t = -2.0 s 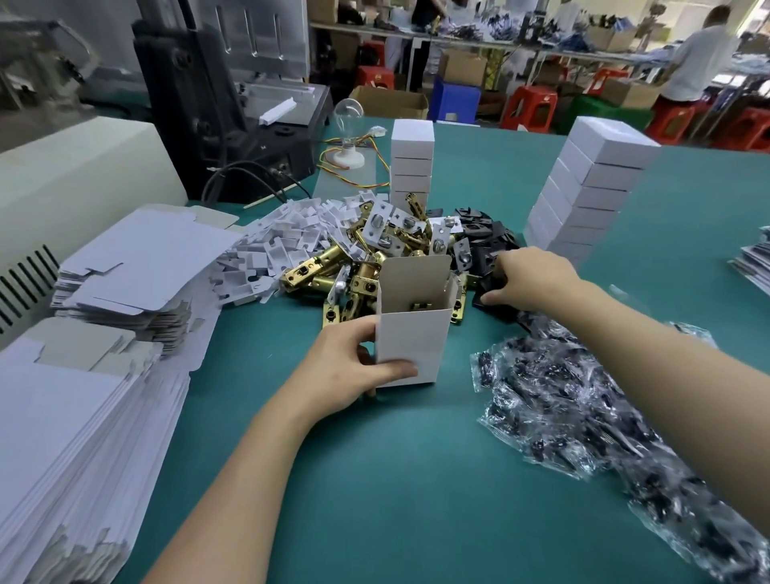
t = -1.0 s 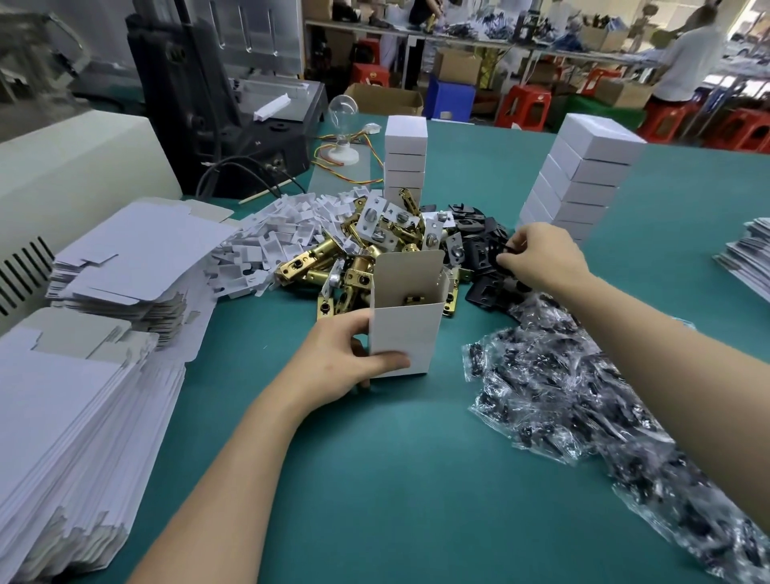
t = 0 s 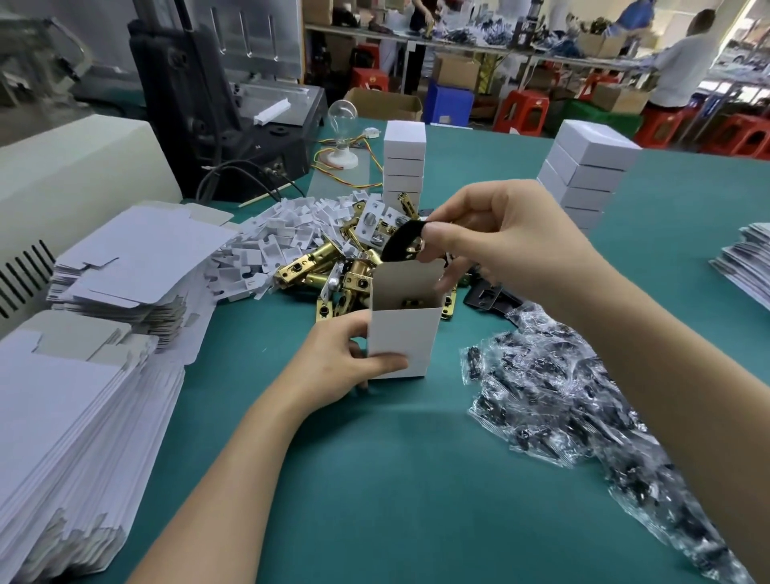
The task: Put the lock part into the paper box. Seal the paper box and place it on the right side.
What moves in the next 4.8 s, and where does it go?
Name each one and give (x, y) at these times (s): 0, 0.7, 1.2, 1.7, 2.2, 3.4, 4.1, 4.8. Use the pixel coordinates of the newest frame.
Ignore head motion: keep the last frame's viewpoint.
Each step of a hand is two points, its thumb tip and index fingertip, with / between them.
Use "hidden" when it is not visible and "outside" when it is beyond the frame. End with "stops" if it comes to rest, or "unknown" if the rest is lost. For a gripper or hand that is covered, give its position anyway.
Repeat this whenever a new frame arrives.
black strike plate: (405, 240) (388, 290) hidden hidden hidden hidden hidden hidden
small bag of screws: (474, 364) (474, 364) (474, 364) (484, 290) (398, 270) (406, 288) hidden hidden
left hand: (402, 359)/(403, 324) (401, 356)/(403, 323) (399, 357)/(403, 318) (400, 355)/(404, 315) (404, 354)/(397, 312) (376, 293)/(393, 287) (384, 303)/(398, 291) (389, 298)/(395, 290)
right hand: (428, 232)/(432, 237) (398, 278)/(400, 296) (460, 303)/(472, 309) (471, 263)/(484, 266) (379, 261)/(392, 257) (430, 294)/(424, 290) (432, 296)/(426, 300) (424, 301)/(421, 290)

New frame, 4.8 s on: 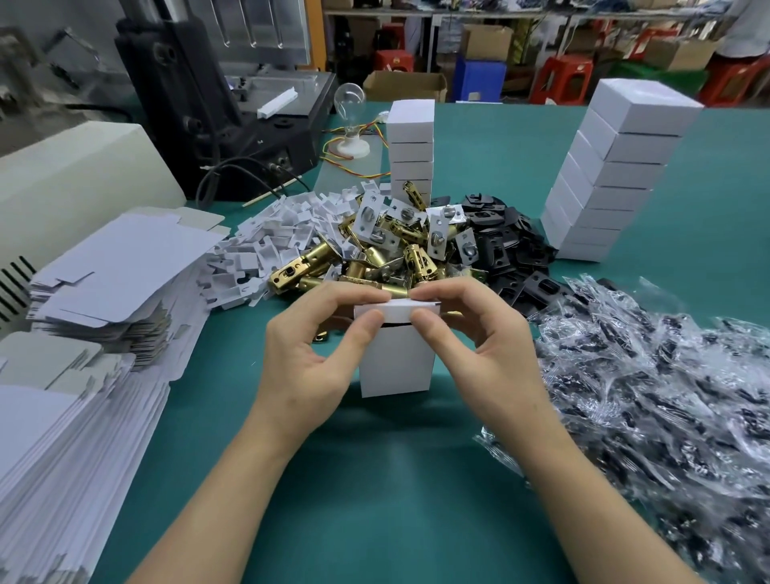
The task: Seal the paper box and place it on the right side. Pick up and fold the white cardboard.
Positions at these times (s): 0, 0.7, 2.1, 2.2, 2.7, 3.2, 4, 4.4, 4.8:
white paper box: (396, 347) (395, 347) (360, 242) (382, 161) (404, 96) (401, 99) (411, 99) stops
white paper box: (136, 263) (136, 263) (136, 263) (136, 263) (136, 263) (136, 263) (117, 269) (130, 252) (393, 214)
left hand: (374, 310)/(383, 299) (372, 313)/(384, 296) (283, 263)/(300, 242) (288, 262)/(305, 249) (339, 295)/(348, 267) (353, 301)/(364, 277) (335, 342)/(337, 348) (335, 330)/(335, 343) (287, 270)/(327, 266)
right hand: (417, 312)/(413, 299) (417, 325)/(405, 307) (347, 296)/(383, 232) (364, 201)/(405, 157) (389, 108)/(437, 72) (377, 127)/(430, 84) (194, 265)/(152, 274) (199, 212)/(160, 197) (447, 222)/(442, 177)

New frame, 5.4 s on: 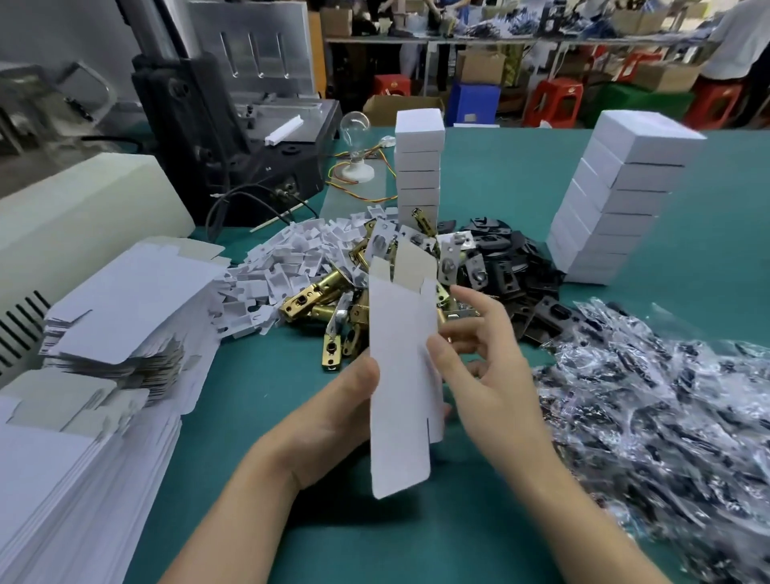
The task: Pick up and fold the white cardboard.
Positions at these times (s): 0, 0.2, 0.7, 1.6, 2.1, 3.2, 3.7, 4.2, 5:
white paper box: (403, 367) (404, 383) (403, 381) (402, 358) (406, 382) (430, 422) (446, 448) (436, 444) (433, 456)
left hand: (401, 350)/(439, 335) (402, 378)/(427, 369) (412, 392)/(438, 365) (383, 348)/(395, 340) (380, 340)/(393, 344) (385, 340)/(392, 316) (398, 341)/(422, 337) (390, 349)/(411, 334) (388, 340)/(404, 344)
right hand: (433, 335)/(449, 288) (428, 338)/(427, 308) (425, 341)/(425, 309) (448, 328)/(429, 326) (446, 335)/(432, 329) (443, 329)/(431, 349) (436, 334)/(430, 337) (419, 348)/(411, 336) (408, 368)/(413, 353)

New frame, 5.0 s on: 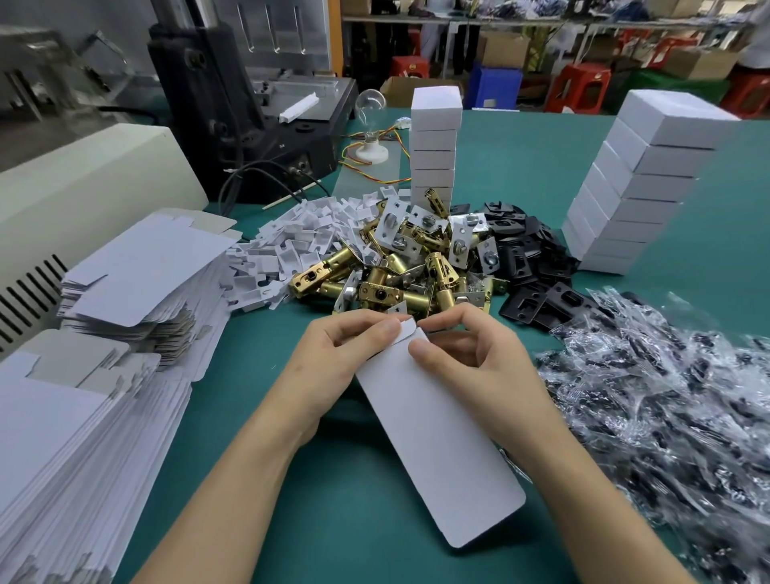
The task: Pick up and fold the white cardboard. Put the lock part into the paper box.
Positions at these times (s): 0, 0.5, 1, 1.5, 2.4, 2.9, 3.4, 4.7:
white paper box: (436, 427) (435, 432) (454, 425) (453, 411) (412, 350) (428, 382) (428, 366) (419, 348)
brass door latch: hidden hidden hidden hidden hidden hidden (417, 270) (439, 290)
left hand: (395, 315)/(411, 320) (399, 319)/(411, 329) (411, 328)/(439, 307) (397, 322)/(424, 320) (408, 354)/(398, 319) (430, 420)/(439, 364) (426, 400)/(430, 364) (428, 383)/(421, 343)
right hand: (414, 343)/(419, 330) (413, 345)/(422, 336) (434, 327)/(432, 309) (448, 316)/(435, 313) (457, 313)/(451, 313) (457, 315)/(463, 306) (434, 261)/(451, 270) (476, 263)/(476, 240)

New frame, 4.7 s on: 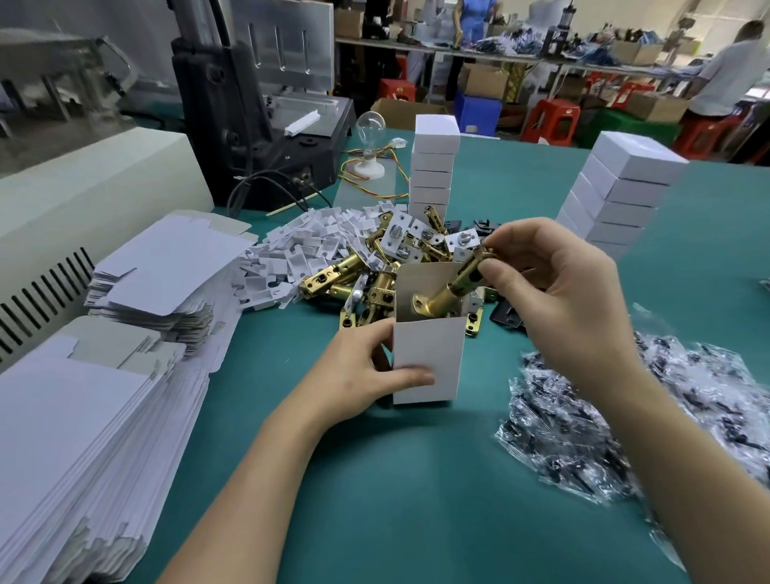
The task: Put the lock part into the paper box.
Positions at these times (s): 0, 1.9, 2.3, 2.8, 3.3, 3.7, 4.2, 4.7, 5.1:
white paper box: (427, 343) (420, 373) (435, 355) (433, 353) (436, 352) (435, 353) (435, 353) (428, 360) (434, 353)
brass door latch: (451, 290) hidden (443, 333) (441, 332) (442, 332) (442, 331) (440, 331) hidden hidden
white plastic insert: hidden (252, 245) (449, 297) hidden hidden hidden hidden hidden hidden
black strike plate: hidden hidden hidden hidden (506, 309) (512, 312) (462, 262) (424, 322) (430, 331)
left hand: (435, 373)/(429, 339) (424, 408)/(421, 370) (436, 407)/(438, 354) (430, 407)/(434, 357) (434, 406)/(436, 355) (434, 406)/(437, 354) (434, 407)/(435, 351) (431, 410)/(428, 361) (432, 409)/(431, 353)
right hand: (483, 268)/(484, 249) (229, 224)/(255, 225) (443, 284)/(457, 283) (449, 262)/(454, 278) (497, 315)/(528, 304) (508, 312)/(518, 296) (463, 268)/(461, 256) (430, 315)/(413, 312) (470, 245)/(461, 250)

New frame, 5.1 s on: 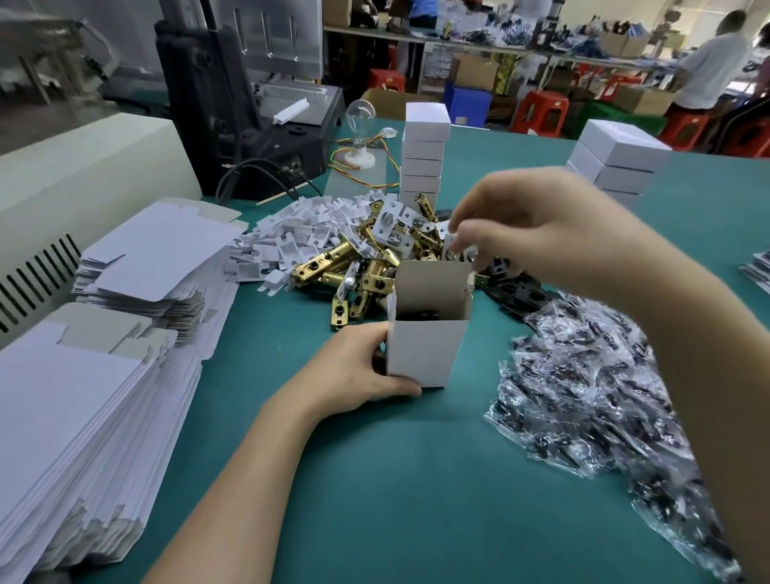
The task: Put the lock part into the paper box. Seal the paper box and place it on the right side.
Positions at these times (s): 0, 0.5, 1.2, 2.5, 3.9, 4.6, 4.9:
small bag of screws: (508, 414) (506, 416) (476, 235) (408, 290) hidden hidden hidden
left hand: (424, 391)/(422, 338) (422, 391)/(425, 338) (420, 357)/(422, 329) (423, 340)/(410, 310) (398, 294)/(401, 289) (412, 304)/(415, 288) (409, 306)/(415, 290)
right hand: (461, 227)/(451, 232) (499, 432)/(477, 391) (484, 224)/(481, 199) (402, 297)/(408, 292) (439, 299)/(446, 310) (440, 298)/(439, 287) (449, 303)/(438, 287)

